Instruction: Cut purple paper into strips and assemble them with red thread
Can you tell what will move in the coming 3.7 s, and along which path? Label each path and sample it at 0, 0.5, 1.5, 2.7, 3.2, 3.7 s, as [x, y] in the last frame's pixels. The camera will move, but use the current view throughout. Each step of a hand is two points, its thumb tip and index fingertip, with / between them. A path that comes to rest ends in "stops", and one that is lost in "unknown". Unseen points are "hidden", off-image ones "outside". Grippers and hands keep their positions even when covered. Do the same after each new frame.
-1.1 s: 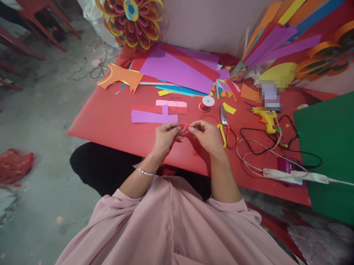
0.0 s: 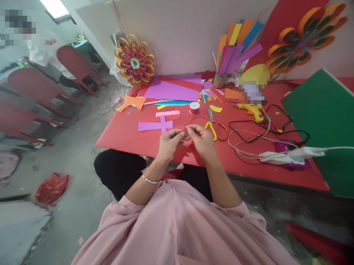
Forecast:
right hand: [188, 128]/[186, 129] [182, 128]/[182, 133] [195, 138]/[197, 141] [196, 137]/[192, 132] [195, 137]/[191, 132] [190, 134]/[189, 130]

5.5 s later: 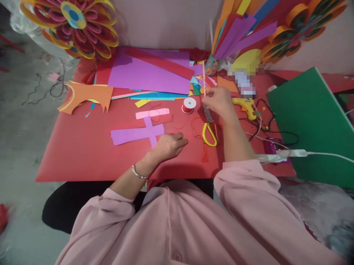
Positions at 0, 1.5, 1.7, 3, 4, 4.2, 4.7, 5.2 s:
pink patterned pencil: [204, 79] [194, 150] [197, 157] [198, 159] [226, 158] [218, 147] [198, 150] [206, 150]
right hand: [204, 99]/[203, 98] [193, 136]/[187, 132] [196, 139]/[189, 134] [198, 147]/[195, 146] [208, 137]/[199, 133] [202, 135]/[196, 130] [194, 138]/[190, 133] [199, 137]/[194, 131]

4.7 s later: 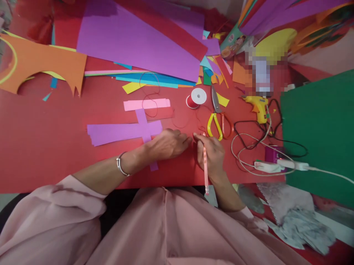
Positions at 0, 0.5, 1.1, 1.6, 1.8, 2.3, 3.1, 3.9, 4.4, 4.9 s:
pink patterned pencil: [205, 163] [217, 166] [228, 147] [226, 146] [227, 147] [226, 154] [210, 159] [211, 160] [225, 150] [226, 148]
left hand: [186, 142]/[185, 142] [185, 142]/[184, 142] [186, 142]/[184, 143] [188, 143]/[184, 143] [187, 143]/[183, 143] [186, 143]/[184, 143] [189, 146]/[185, 141] [191, 149]/[184, 143] [186, 145]/[183, 145] [185, 144]/[182, 145]
right hand: [198, 142]/[193, 135] [206, 143]/[200, 136] [199, 135]/[201, 136] [197, 134]/[201, 139] [198, 135]/[202, 141] [202, 134]/[203, 136] [199, 138]/[194, 135] [199, 139]/[194, 137] [199, 136]/[200, 134] [198, 135]/[202, 138]

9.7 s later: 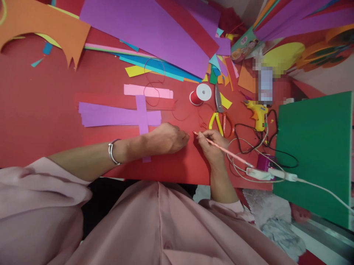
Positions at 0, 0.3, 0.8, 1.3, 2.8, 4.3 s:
pink patterned pencil: [224, 150] [224, 150] [223, 150] [222, 150] [224, 151] [214, 164]
left hand: [182, 139]/[179, 140] [182, 139]/[180, 140] [182, 139]/[179, 140] [182, 139]/[179, 140] [182, 139]/[179, 140] [185, 135]/[178, 133]
right hand: [198, 132]/[199, 137] [197, 132]/[199, 137] [197, 132]/[199, 138] [196, 133]/[198, 139] [198, 133]/[200, 138] [194, 142]/[189, 137]

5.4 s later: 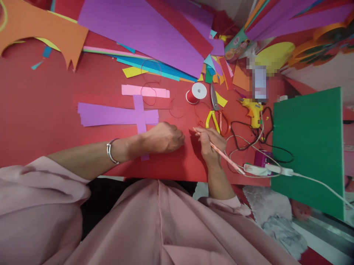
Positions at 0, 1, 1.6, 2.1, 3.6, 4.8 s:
right hand: [202, 132]/[194, 129] [188, 131]/[190, 133] [190, 133]/[192, 137] stops

